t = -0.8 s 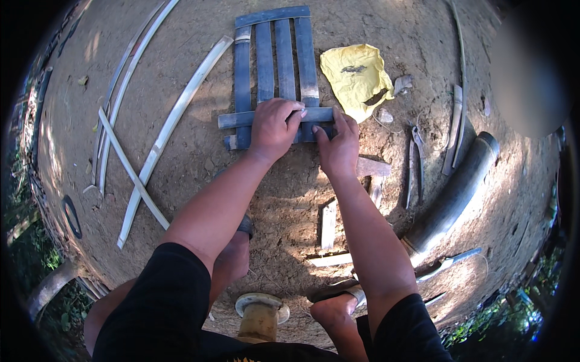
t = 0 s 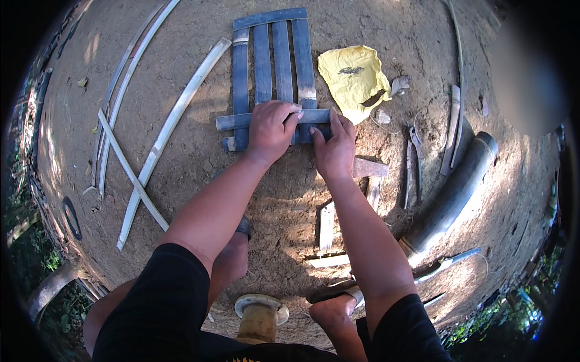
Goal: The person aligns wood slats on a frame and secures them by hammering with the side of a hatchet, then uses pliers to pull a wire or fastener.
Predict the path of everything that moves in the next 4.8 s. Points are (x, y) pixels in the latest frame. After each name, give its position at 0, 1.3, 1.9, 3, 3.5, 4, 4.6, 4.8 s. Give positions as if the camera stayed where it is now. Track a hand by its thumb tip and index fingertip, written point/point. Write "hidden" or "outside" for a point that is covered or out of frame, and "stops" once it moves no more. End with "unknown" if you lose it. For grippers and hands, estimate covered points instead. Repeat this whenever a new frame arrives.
wooden-handled hatchet: (373, 184) (373, 184) (370, 199) (342, 142) (329, 146) (344, 144) (379, 189) (376, 208)
left hand: (300, 113)/(297, 110) (308, 113)/(305, 113) (310, 113)/(306, 113) (310, 116)/(308, 116) (309, 115)/(308, 116) (309, 115)/(307, 117) (309, 115)/(306, 117) (305, 114)/(302, 114)
right hand: (314, 131)/(334, 111) (344, 189)/(366, 167) (354, 237)/(377, 216) (338, 193)/(351, 166) (337, 194)/(348, 168) (336, 195)/(349, 168) (364, 224)/(382, 205) (363, 245)/(380, 227)

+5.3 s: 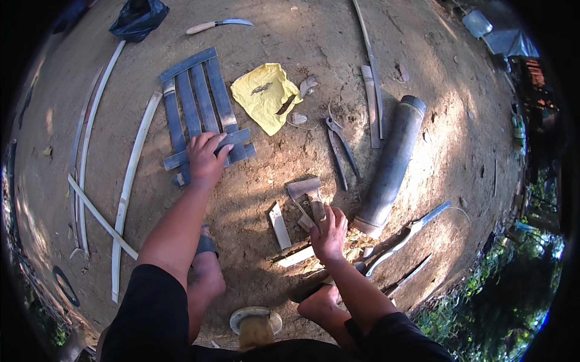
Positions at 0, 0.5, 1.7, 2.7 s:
pointed bamboo strip: (297, 257) (297, 257) (300, 254) (286, 144)
left hand: (230, 146)/(224, 135) (234, 143)/(227, 132) (228, 166)/(222, 131) (230, 161)/(225, 121)
right hand: (315, 226)/(328, 204) (306, 250)/(313, 230) (303, 266)/(298, 257) (311, 160)/(309, 145)

